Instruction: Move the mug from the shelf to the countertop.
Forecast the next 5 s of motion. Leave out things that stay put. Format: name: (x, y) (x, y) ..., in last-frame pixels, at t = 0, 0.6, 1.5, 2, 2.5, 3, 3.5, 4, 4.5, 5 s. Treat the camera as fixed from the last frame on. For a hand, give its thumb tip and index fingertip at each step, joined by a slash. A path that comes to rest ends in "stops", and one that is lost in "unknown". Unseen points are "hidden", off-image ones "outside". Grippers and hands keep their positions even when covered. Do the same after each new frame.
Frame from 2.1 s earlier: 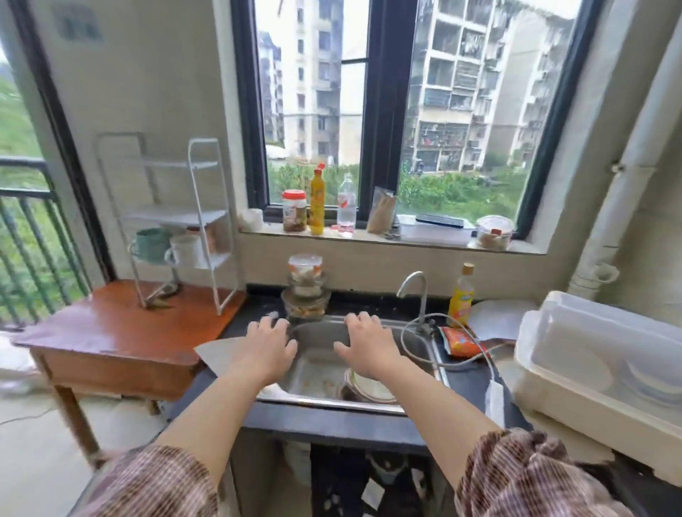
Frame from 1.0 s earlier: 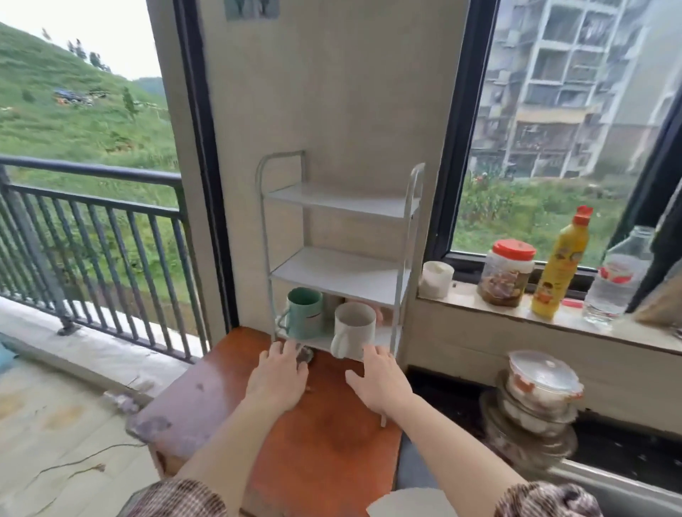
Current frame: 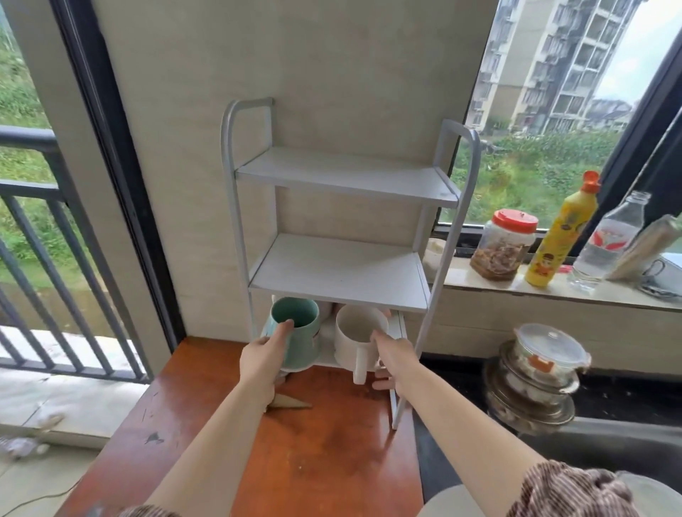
mint green mug: (295, 330) (293, 334) (411, 440) outside hidden hidden hidden hidden hidden hidden
white mug: (359, 338) (359, 338) (487, 456) outside hidden hidden hidden hidden hidden hidden
left hand: (291, 320)/(282, 340) (293, 324)/(271, 343) (405, 433)/(399, 442) outside unknown
right hand: (373, 334)/(376, 345) (364, 333)/(373, 347) (502, 447)/(491, 475) outside unknown

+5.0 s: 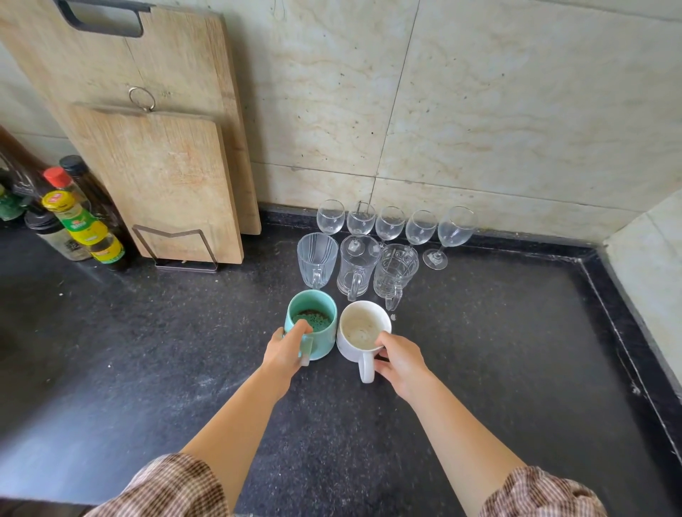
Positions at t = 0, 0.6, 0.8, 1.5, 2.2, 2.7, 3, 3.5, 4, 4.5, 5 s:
left hand: (309, 330)/(306, 332) (313, 335)/(309, 337) (308, 334)/(306, 341) outside unknown
right hand: (375, 343)/(372, 337) (372, 345)/(374, 344) (375, 344)/(376, 342) outside/(151, 477) unknown

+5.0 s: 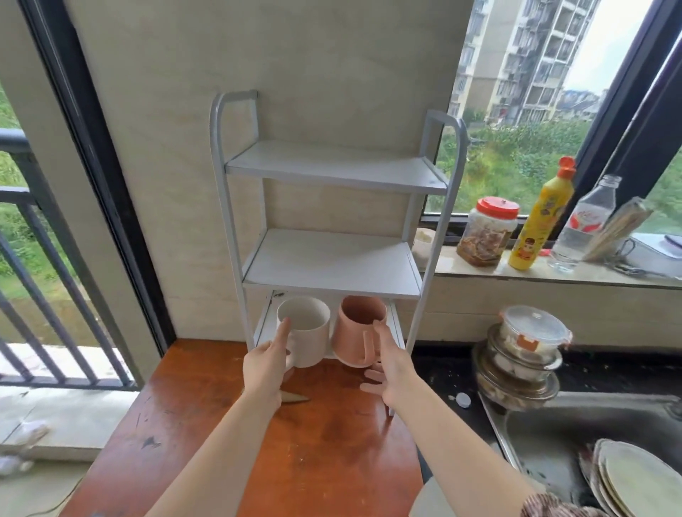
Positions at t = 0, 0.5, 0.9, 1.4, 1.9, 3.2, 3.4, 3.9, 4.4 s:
white mug: (304, 332) (306, 336) (365, 387) outside hidden hidden hidden hidden hidden
salmon pink mug: (358, 330) (364, 342) (435, 401) outside hidden hidden hidden hidden hidden
left hand: (290, 318)/(289, 347) (301, 329)/(299, 347) (360, 393)/(365, 390) outside unknown
right hand: (373, 320)/(373, 344) (370, 333)/(376, 349) (460, 401)/(452, 408) outside unknown

